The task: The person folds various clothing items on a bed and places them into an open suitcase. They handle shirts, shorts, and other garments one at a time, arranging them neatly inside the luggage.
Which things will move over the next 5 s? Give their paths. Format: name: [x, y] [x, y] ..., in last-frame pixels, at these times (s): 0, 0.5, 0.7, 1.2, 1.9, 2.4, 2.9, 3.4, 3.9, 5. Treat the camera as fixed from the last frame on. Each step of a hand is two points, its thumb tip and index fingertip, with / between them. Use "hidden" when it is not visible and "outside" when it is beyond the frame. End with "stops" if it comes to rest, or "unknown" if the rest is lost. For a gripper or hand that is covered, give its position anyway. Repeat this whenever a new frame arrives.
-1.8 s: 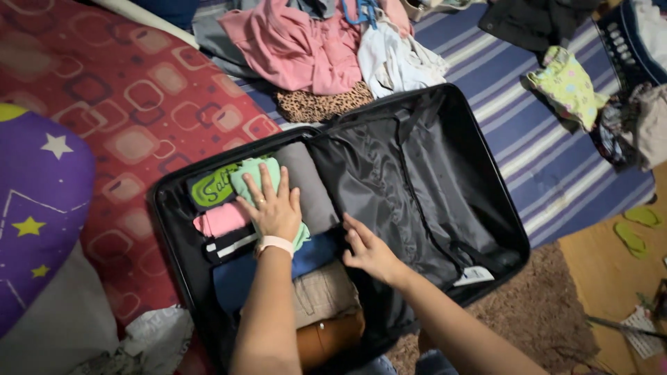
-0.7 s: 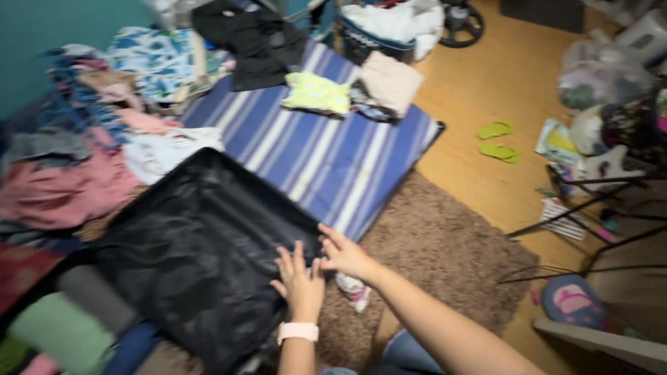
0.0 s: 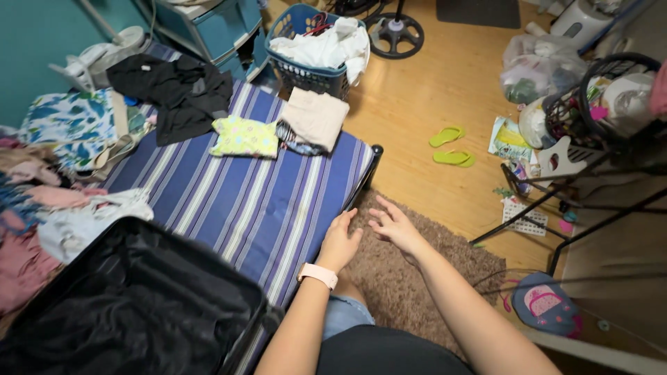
cream shorts: [315, 117] [315, 117] [315, 117] [315, 117] [331, 124] [274, 109] [234, 207] [256, 225] [258, 230] [260, 230]
left hand: [360, 230]/[354, 209] [345, 166]/[341, 154] [346, 155]/[342, 145] [346, 128]/[341, 123] [338, 128]/[330, 124] [268, 156]/[267, 158] [180, 224]/[211, 207] [258, 225]/[257, 226] [253, 231]/[247, 230] [246, 235]/[252, 243]
right hand: [376, 220]/[379, 198] [363, 174]/[366, 158] [365, 157]/[367, 148] [357, 122]/[371, 126] [348, 112]/[352, 121] [273, 92]/[279, 81] [236, 203]/[212, 208] [281, 227]/[260, 234] [280, 224]/[260, 231] [266, 225]/[240, 228]

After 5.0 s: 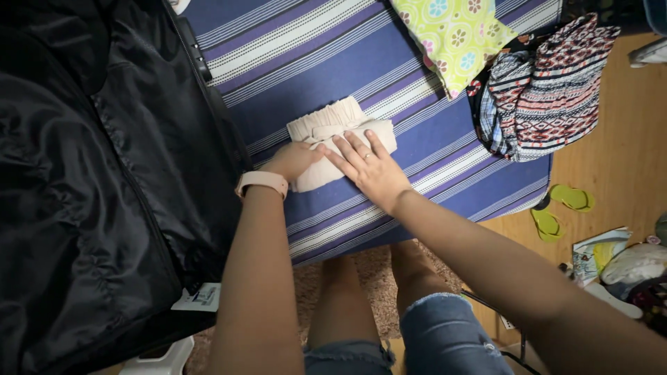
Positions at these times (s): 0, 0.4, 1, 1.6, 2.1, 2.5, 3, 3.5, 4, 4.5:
cream shorts: [342, 146] [350, 137] [349, 239] outside outside outside outside outside outside outside
left hand: [323, 149]/[319, 154] [301, 149]/[283, 139] outside/[265, 249] unknown
right hand: [360, 175]/[329, 148] [354, 155]/[332, 130] outside/[380, 300] outside outside outside outside outside outside outside

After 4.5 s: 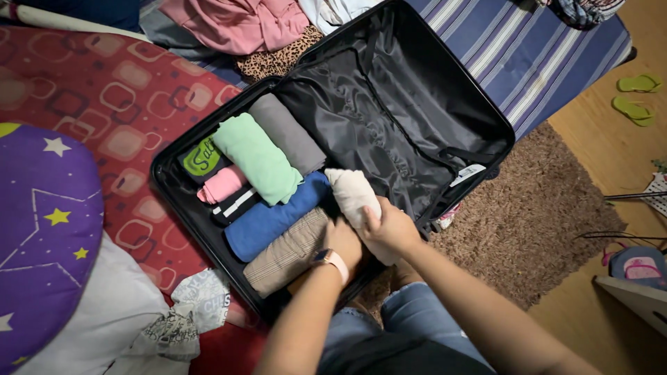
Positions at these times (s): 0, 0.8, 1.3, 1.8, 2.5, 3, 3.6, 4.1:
cream shorts: [362, 211] [351, 211] [351, 204] [347, 203] [326, 156] [326, 156] [326, 156] hidden
left hand: [357, 238]/[356, 219] [342, 222]/[341, 199] [357, 212]/[351, 189] [358, 207]/[350, 187] [407, 233]/[395, 205] [557, 257]/[558, 228] outside outside
right hand: [362, 213]/[375, 196] [350, 214]/[357, 198] [370, 239]/[364, 204] [372, 265]/[363, 210] [426, 257]/[423, 230] [591, 280]/[602, 252] outside outside

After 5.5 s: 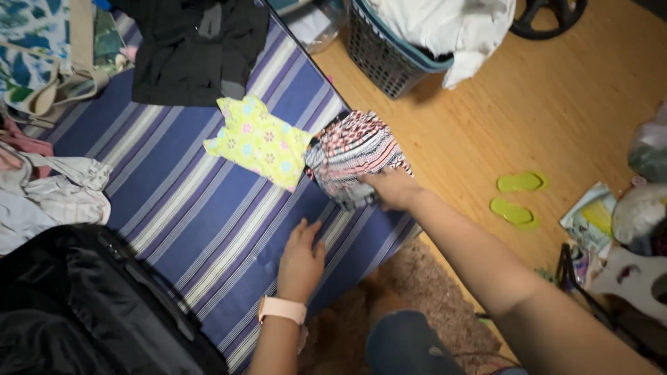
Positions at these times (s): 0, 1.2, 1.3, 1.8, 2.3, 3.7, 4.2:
red, white and black patterned shorts: [357, 156] [241, 258] [251, 262] [253, 256] [254, 253] [236, 243] [201, 283]
left hand: [320, 244]/[316, 223] [226, 311]/[228, 296] [239, 317]/[242, 301] [223, 299]/[218, 288] [255, 282]/[256, 275] [183, 279]/[178, 279] [172, 300]/[186, 278]
right hand: [385, 207]/[361, 179] [259, 295]/[247, 287] [272, 295]/[260, 290] [282, 276]/[270, 261] [264, 280]/[247, 271] [233, 254]/[225, 236] [172, 324]/[184, 298]

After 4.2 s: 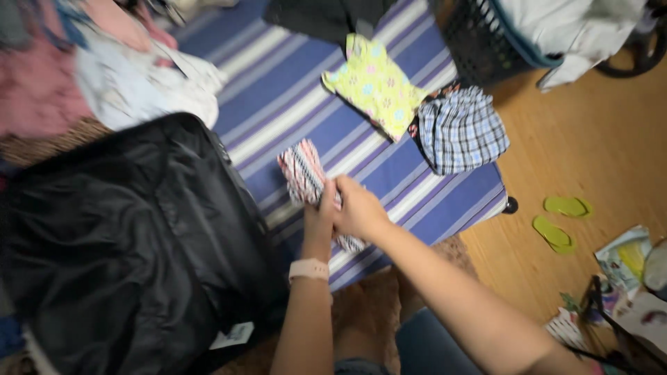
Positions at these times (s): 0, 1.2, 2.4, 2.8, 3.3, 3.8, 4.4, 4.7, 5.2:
red, white and black patterned shorts: [318, 193] outside outside outside outside outside outside outside outside
left hand: [328, 184]/[324, 177] outside outside outside outside outside outside outside outside
right hand: [324, 205]/[333, 188] outside outside outside outside outside outside outside outside

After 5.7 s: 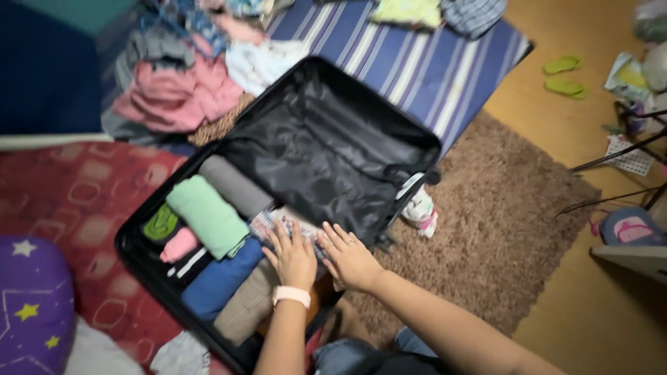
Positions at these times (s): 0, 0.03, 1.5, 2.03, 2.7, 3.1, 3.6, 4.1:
blue plaid shorts: [474, 15] [474, 15] [474, 15] [474, 15] [474, 15] [477, 42] [471, 41] [467, 34]
left hand: [309, 240]/[295, 220] [316, 239]/[301, 219] [597, 57]/[593, 39] [597, 3]/outside [548, 11]/outside [526, 21]/[513, 7] [506, 0]/[499, 10] outside
right hand: [327, 262]/[321, 232] [334, 258]/[329, 228] [659, 67]/[649, 49] outside outside [538, 4]/[518, 1] outside outside

